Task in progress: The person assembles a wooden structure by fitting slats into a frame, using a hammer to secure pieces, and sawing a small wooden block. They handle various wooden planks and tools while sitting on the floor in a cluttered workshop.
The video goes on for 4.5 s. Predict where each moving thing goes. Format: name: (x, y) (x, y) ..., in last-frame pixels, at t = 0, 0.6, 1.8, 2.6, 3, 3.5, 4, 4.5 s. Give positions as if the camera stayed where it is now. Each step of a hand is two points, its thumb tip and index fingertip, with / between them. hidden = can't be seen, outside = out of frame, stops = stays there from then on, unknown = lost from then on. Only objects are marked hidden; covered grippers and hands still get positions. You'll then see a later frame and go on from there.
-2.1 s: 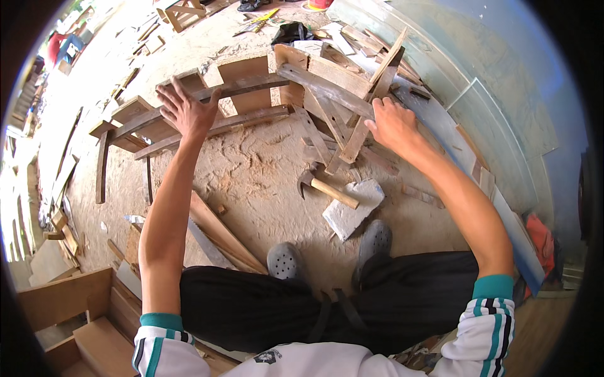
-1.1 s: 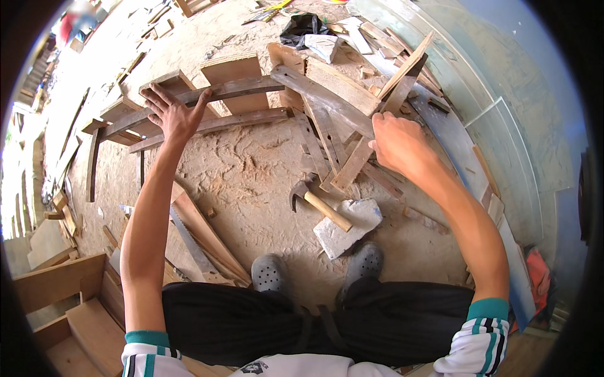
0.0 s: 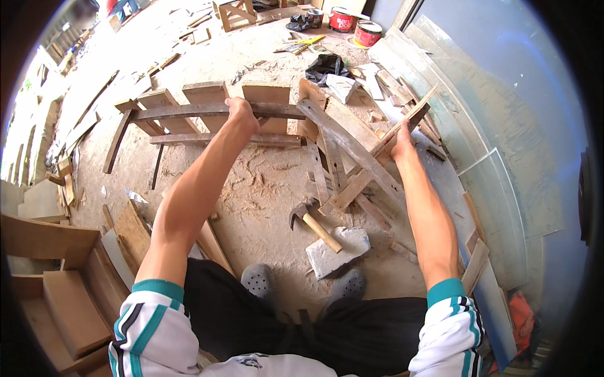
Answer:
slatted wooden lounger frame: (297, 118) (274, 95) (252, 97) (250, 118) stops
left hand: (234, 100)/(251, 99) (190, 87)/(210, 76) (214, 106)/(213, 93) (177, 147)/(197, 157) (190, 172)/(182, 186) (241, 126)/(231, 117) (243, 124)/(232, 130) (240, 119)/(227, 96)
right hand: (405, 118)/(389, 127) (395, 90)/(387, 102) (352, 97)/(348, 105) (340, 130)/(332, 137) (342, 131)/(343, 132) (341, 136)/(356, 133) (339, 133)/(355, 130) (334, 133)/(351, 127)

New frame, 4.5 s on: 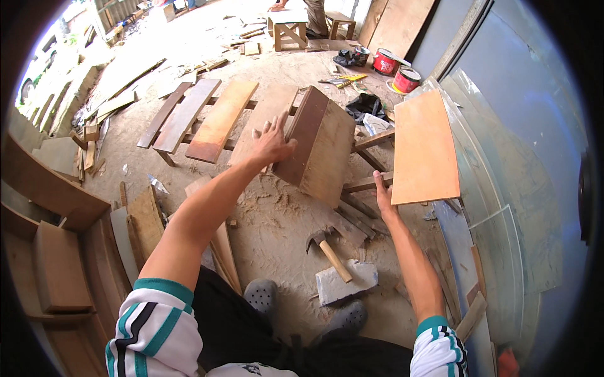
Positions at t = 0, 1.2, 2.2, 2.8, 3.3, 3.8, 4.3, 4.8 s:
right hand: (375, 172)/(390, 169) (376, 178)/(385, 171) (356, 181)/(374, 158) (435, 164)/(453, 134) (433, 161)/(452, 132) (430, 160)/(449, 133) (430, 162)/(449, 135) (413, 168)/(427, 142)

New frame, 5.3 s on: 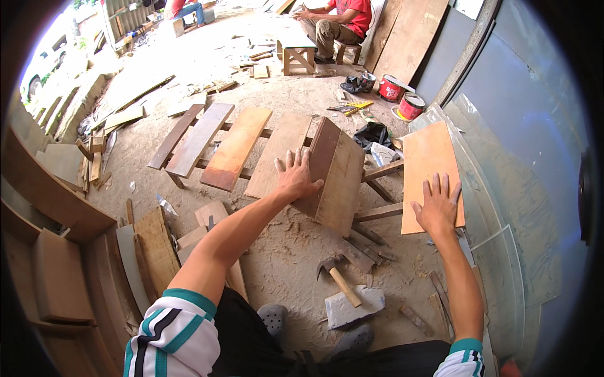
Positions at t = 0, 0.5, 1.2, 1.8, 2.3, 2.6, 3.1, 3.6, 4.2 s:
left hand: (320, 184)/(305, 150) (324, 186)/(305, 149) (319, 183)/(306, 150) (321, 187)/(306, 155) (310, 163)/(302, 146) (310, 162)/(302, 144) (309, 161)/(300, 145) (309, 163)/(300, 146) (296, 152)/(294, 139)
right hand: (416, 202)/(429, 180) (410, 209)/(422, 187) (366, 212)/(379, 196) (346, 180)/(363, 178) stops

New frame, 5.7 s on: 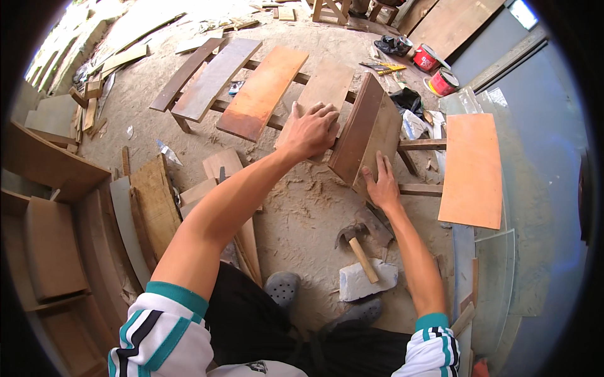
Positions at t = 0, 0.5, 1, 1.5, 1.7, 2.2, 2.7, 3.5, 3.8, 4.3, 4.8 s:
flat reddish-brown wood strip: hidden (413, 295) (413, 295) (413, 295) (413, 295) (413, 295) (413, 295) (404, 290) (398, 285) (411, 274) (420, 258)
short wood strip with angled end: hidden hidden hidden hidden hidden (380, 216) (380, 216) (380, 216) (382, 214) (395, 220) (403, 244)
left hand: (337, 126)/(336, 113) (327, 120)/(320, 99) unknown
right hand: (364, 169)/(381, 152) (374, 156)/(385, 143) (374, 160)/(388, 147) (373, 155)/(386, 143) (370, 150)/(384, 142) (405, 242)/(406, 238) (476, 288)/(476, 294) (406, 304)/(413, 294) (400, 298)/(410, 290) (411, 284)/(412, 281) (428, 265)/(424, 257)

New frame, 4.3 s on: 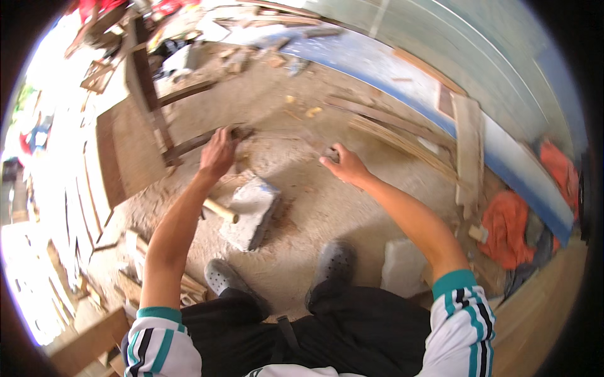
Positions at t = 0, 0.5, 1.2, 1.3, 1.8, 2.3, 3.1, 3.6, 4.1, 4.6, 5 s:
flat reddish-brown wood strip: (323, 149) (268, 145) (284, 141) (305, 125) (323, 112) (308, 64) (276, 116) (228, 148) (179, 209) (199, 244) (238, 276)
short wood strip with angled end: (231, 139) (225, 162) (270, 140) (272, 118) (300, 109) (291, 67) (266, 115) (202, 181) (161, 227) (190, 263) (243, 289)
left hand: (236, 141)/(229, 129) (198, 131)/(216, 125) (238, 106)/(259, 110) (249, 99)/(265, 114) (285, 108)/(284, 122) (238, 104)/(234, 111) (237, 134)/(234, 144) (187, 208)/(188, 210) (165, 236)/(163, 238) (210, 362)/(208, 363) outside
right hand: (323, 161)/(333, 153) (264, 147)/(264, 141) (253, 157)/(268, 132) (274, 134)/(291, 110) (313, 120)/(319, 102) (306, 70)/(300, 62) (285, 109)/(274, 109) (221, 171)/(211, 160) (188, 206)/(178, 198) (201, 254)/(198, 249) (244, 289)/(243, 282)

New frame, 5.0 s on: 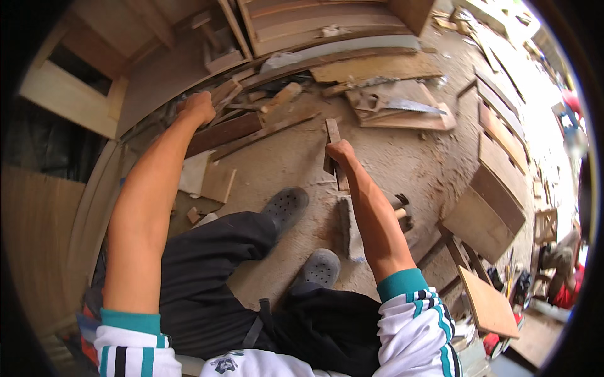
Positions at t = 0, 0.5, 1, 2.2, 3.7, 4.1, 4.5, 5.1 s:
flat reddish-brown wood strip: (337, 154) (315, 162) (318, 161) (389, 167) (508, 213) (483, 232) (466, 209) (461, 202)
short wood strip with angled end: (329, 158) (296, 155) (287, 158) stops
long dark wood strip: (264, 135) (264, 135) (272, 135) (370, 117) (444, 207) (431, 220) (430, 219) (431, 213)
left hand: (205, 109)/(204, 103) (229, 151)/(225, 141) (238, 155)/(230, 143) (354, 134)/(354, 146) (497, 192)/(497, 194) (477, 187)/(478, 202) (470, 185)/(473, 196) (467, 181)/(471, 184)
right hand: (326, 148)/(330, 151) (306, 160)/(316, 156) (316, 153)/(315, 151) (384, 161)/(387, 159) (514, 188)/(510, 190) (490, 210)/(488, 212) (470, 195)/(476, 194) (458, 193)/(466, 187)

